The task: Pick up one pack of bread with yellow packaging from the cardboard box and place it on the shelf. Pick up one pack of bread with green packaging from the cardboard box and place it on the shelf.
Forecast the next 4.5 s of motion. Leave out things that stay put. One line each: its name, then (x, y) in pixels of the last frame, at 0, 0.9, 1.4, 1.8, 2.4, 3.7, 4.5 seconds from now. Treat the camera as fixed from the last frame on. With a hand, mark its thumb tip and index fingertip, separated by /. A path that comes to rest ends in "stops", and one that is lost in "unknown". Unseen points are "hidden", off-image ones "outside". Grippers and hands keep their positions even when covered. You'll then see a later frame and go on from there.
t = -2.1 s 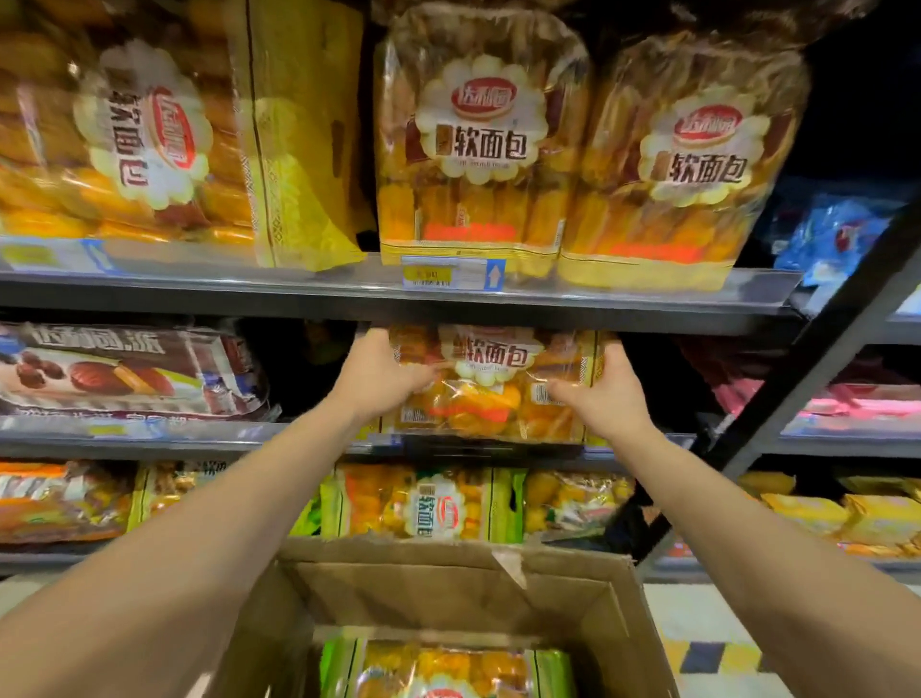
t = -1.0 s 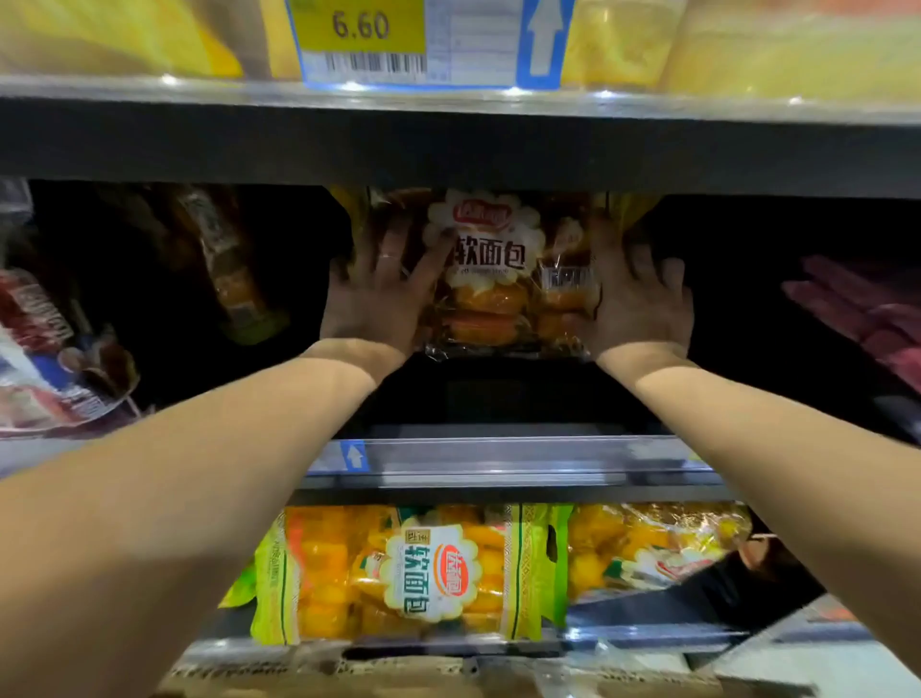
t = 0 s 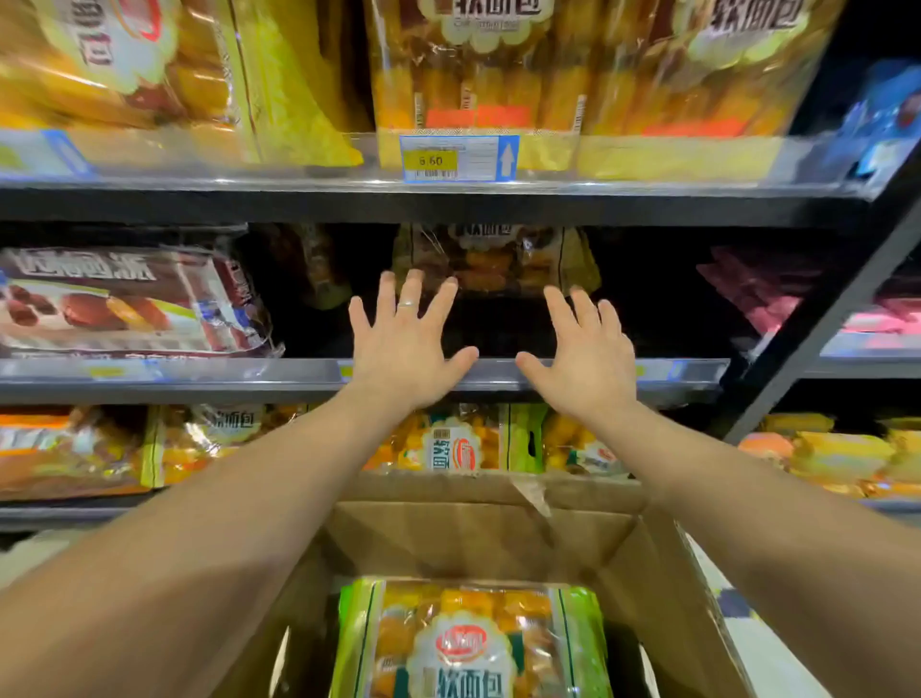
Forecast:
green-edged bread pack: (469, 648) (469, 648) (463, 690) outside (473, 623) (503, 313) (497, 274)
left hand: (476, 342)/(448, 274) (437, 661)/(404, 538) (412, 696)/(384, 576) outside/(376, 602) outside/(365, 551) (442, 373)/(416, 280) (437, 316)/(406, 268)
right hand: (520, 352)/(553, 288) (561, 652)/(591, 532) outside/(576, 604) outside/(576, 618) outside/(593, 566) (560, 359)/(602, 289) (546, 300)/(587, 270)

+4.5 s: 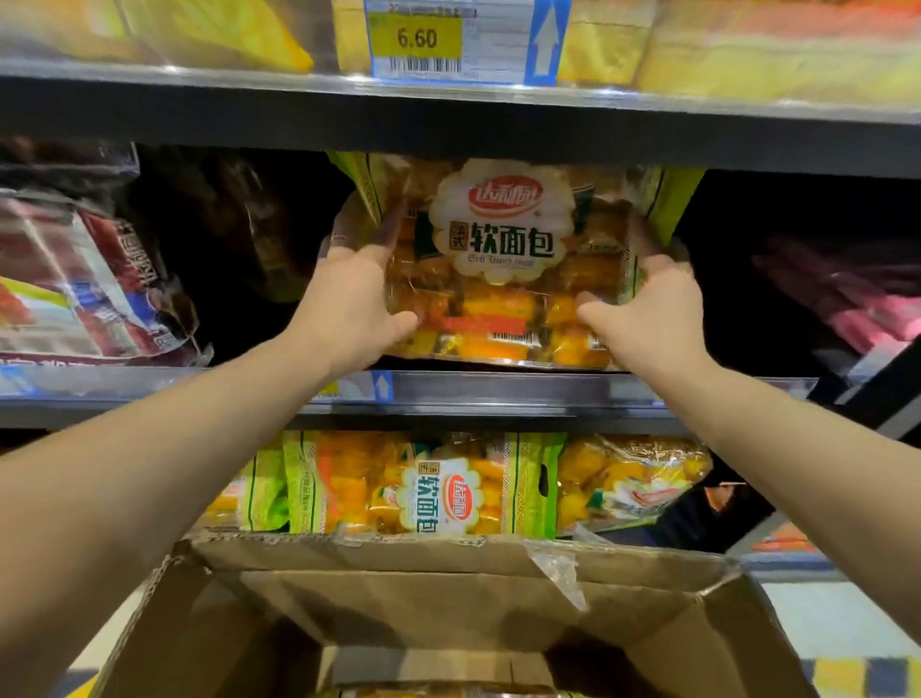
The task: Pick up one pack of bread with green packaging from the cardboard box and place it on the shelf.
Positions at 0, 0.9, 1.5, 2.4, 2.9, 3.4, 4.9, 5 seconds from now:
green-edged bread pack: (507, 256) (500, 231) (507, 231) stops
green-edged bread pack: (453, 692) (453, 692) (453, 692) (453, 692) (453, 692) outside (512, 470) (506, 449)
left hand: (424, 311)/(382, 245) (487, 333)/(453, 305) (492, 325)/(451, 287) outside outside/(371, 685) outside outside outside/(148, 382)
right hand: (575, 292)/(630, 253) (504, 321)/(535, 296) (518, 321)/(545, 293) outside outside outside outside outside

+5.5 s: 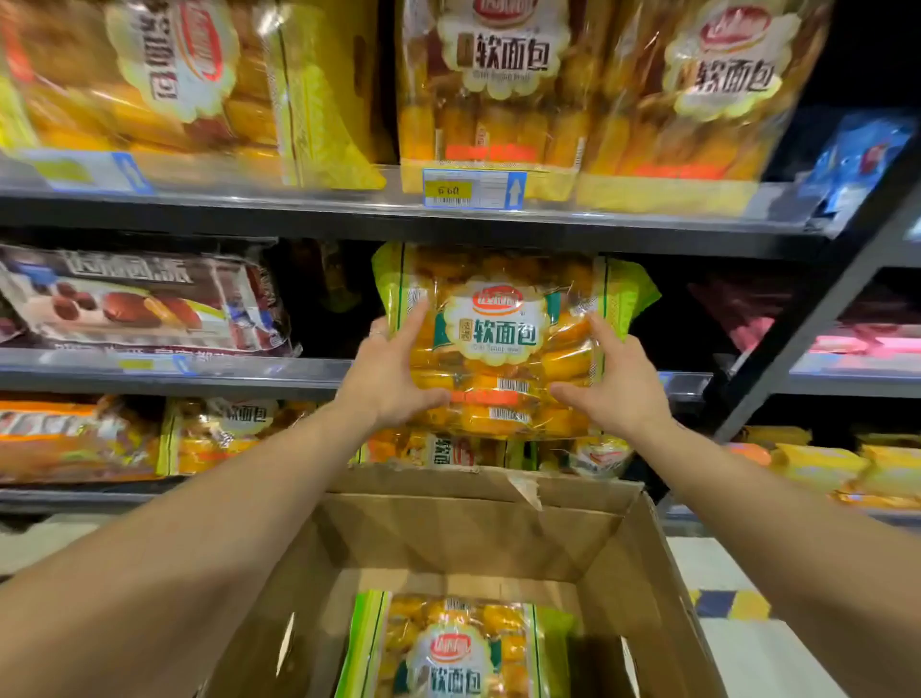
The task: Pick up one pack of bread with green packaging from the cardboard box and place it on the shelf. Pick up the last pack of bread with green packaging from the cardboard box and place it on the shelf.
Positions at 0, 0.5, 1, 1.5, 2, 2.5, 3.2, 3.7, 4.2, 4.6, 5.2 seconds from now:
green-edged bread pack: (499, 340) (507, 297) (499, 296) (497, 283) (501, 285) (503, 309) stops
green-edged bread pack: (455, 652) (455, 652) (455, 652) (455, 652) (455, 652) (455, 652) (455, 652) (455, 652) outside (451, 689) (450, 564)
left hand: (454, 391)/(425, 293) (443, 308)/(419, 310) (448, 344)/(444, 290) (470, 313)/(468, 260) (476, 325)/(477, 260) (495, 372)/(472, 275) (474, 654)/(447, 525) (431, 619)/(422, 539) (414, 696)/(402, 603) (415, 689)/(403, 593) (405, 635)/(363, 503)
right hand: (544, 383)/(592, 308) (553, 306)/(597, 270) (549, 344)/(572, 293) (535, 325)/(530, 260) (530, 332)/(544, 274) (531, 376)/(571, 282) (541, 652)/(571, 526) (526, 652)/(540, 561) outside/(528, 623) outside/(521, 608) (502, 644)/(546, 515)

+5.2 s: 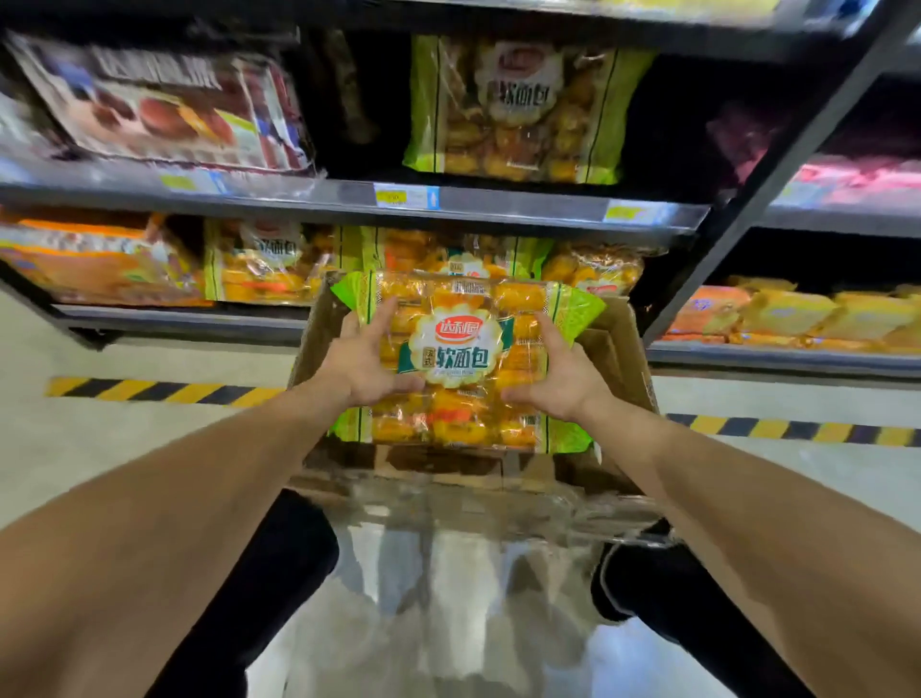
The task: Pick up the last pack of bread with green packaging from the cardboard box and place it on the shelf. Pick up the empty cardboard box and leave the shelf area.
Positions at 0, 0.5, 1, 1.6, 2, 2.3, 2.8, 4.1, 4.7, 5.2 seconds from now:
green-edged bread pack: (460, 361) (504, 260) (517, 197) (520, 141) (517, 135) stops
left hand: (428, 380)/(392, 291) (454, 292)/(402, 150) (479, 194)/(443, 99) (487, 117)/(441, 124) (483, 145)/(440, 140) (485, 175)/(474, 107) (489, 157)/(491, 70) (569, 177)/outside (496, 406)/(421, 172) (414, 354)/(386, 279)
right hand: (500, 389)/(542, 307) (569, 297)/(658, 182) (566, 214)/(632, 123) (570, 135)/(622, 106) (565, 153)/(608, 139) (543, 188)/(571, 123) (542, 160)/(571, 131) (638, 196)/outside (690, 403)/(831, 197) (591, 373)/(626, 305)

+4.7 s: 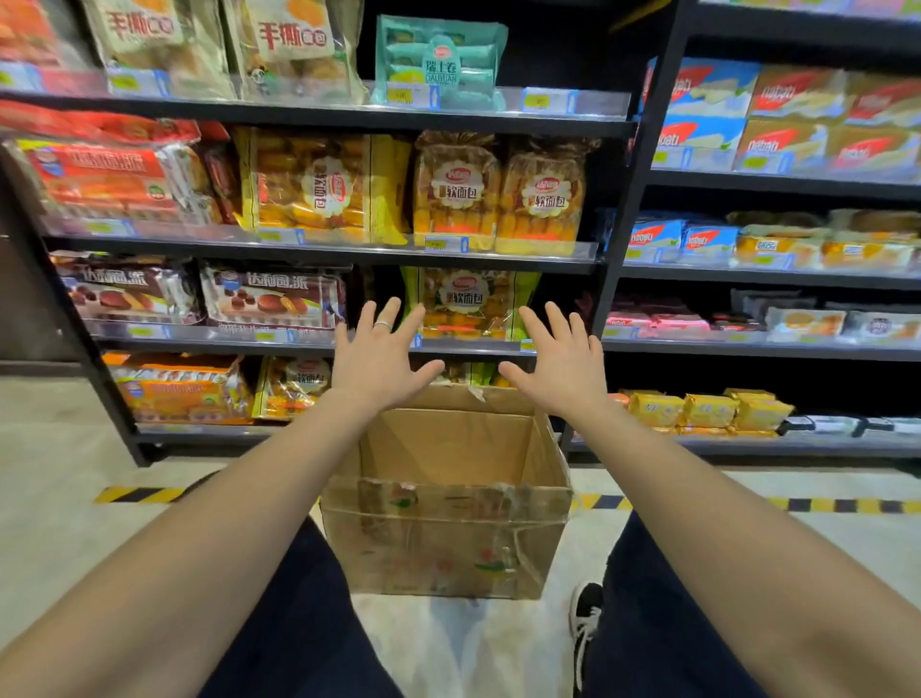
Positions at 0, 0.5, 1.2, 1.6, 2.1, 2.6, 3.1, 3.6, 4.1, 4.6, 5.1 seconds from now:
open cardboard box: (449, 482) (449, 482) (452, 528) (428, 470) (312, 320) outside outside outside outside outside outside
left hand: (442, 356)/(421, 301) (410, 404)/(395, 368) (338, 459)/(342, 419) (291, 365)/(291, 323) (90, 99)/(27, 50) outside unknown
right hand: (500, 359)/(524, 304) (507, 413)/(522, 378) (553, 466)/(545, 428) (550, 356)/(537, 315) (418, 94)/(432, 71) outside outside outside outside outside unknown

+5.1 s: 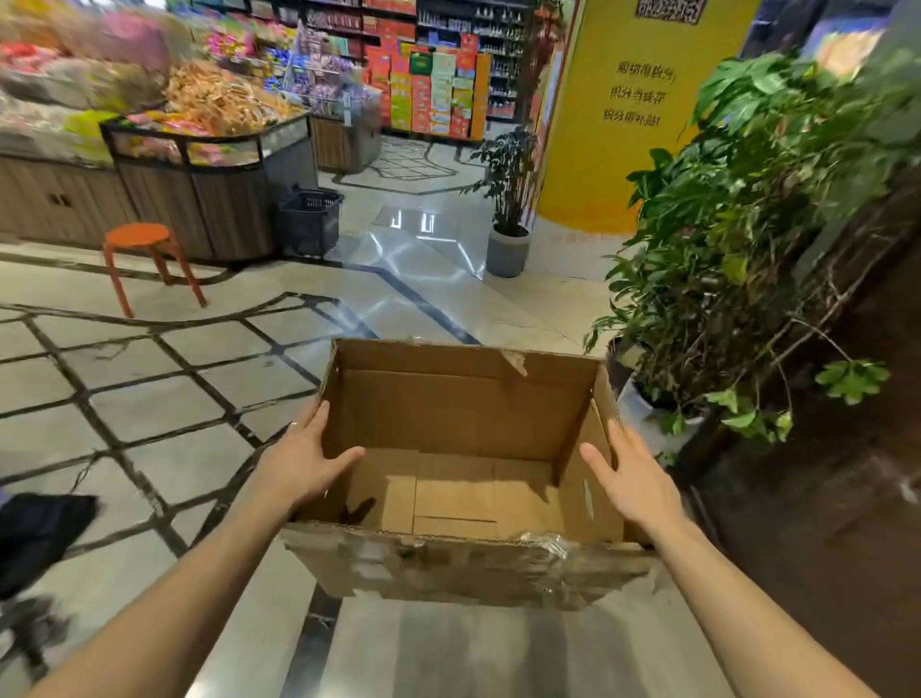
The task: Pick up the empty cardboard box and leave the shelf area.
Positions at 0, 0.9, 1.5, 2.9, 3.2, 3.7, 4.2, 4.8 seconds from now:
open cardboard box: (466, 472) (467, 263) (459, 209) (427, 144) (423, 134) (424, 129) (431, 148) (429, 204)
left hand: (366, 441)/(323, 394) (416, 241)/(392, 222) (418, 192)/(400, 183) (401, 135)/(389, 127) (399, 127)/(390, 120) (403, 123)/(395, 116) (411, 146)/(404, 141) (412, 200)/(406, 197)
right hand: (582, 440)/(610, 414) (523, 251)/(540, 242) (502, 196)/(517, 189) (455, 141)/(465, 136) (450, 131)/(459, 127) (447, 130)/(456, 126) (448, 152)/(457, 149) (445, 208)/(454, 207)

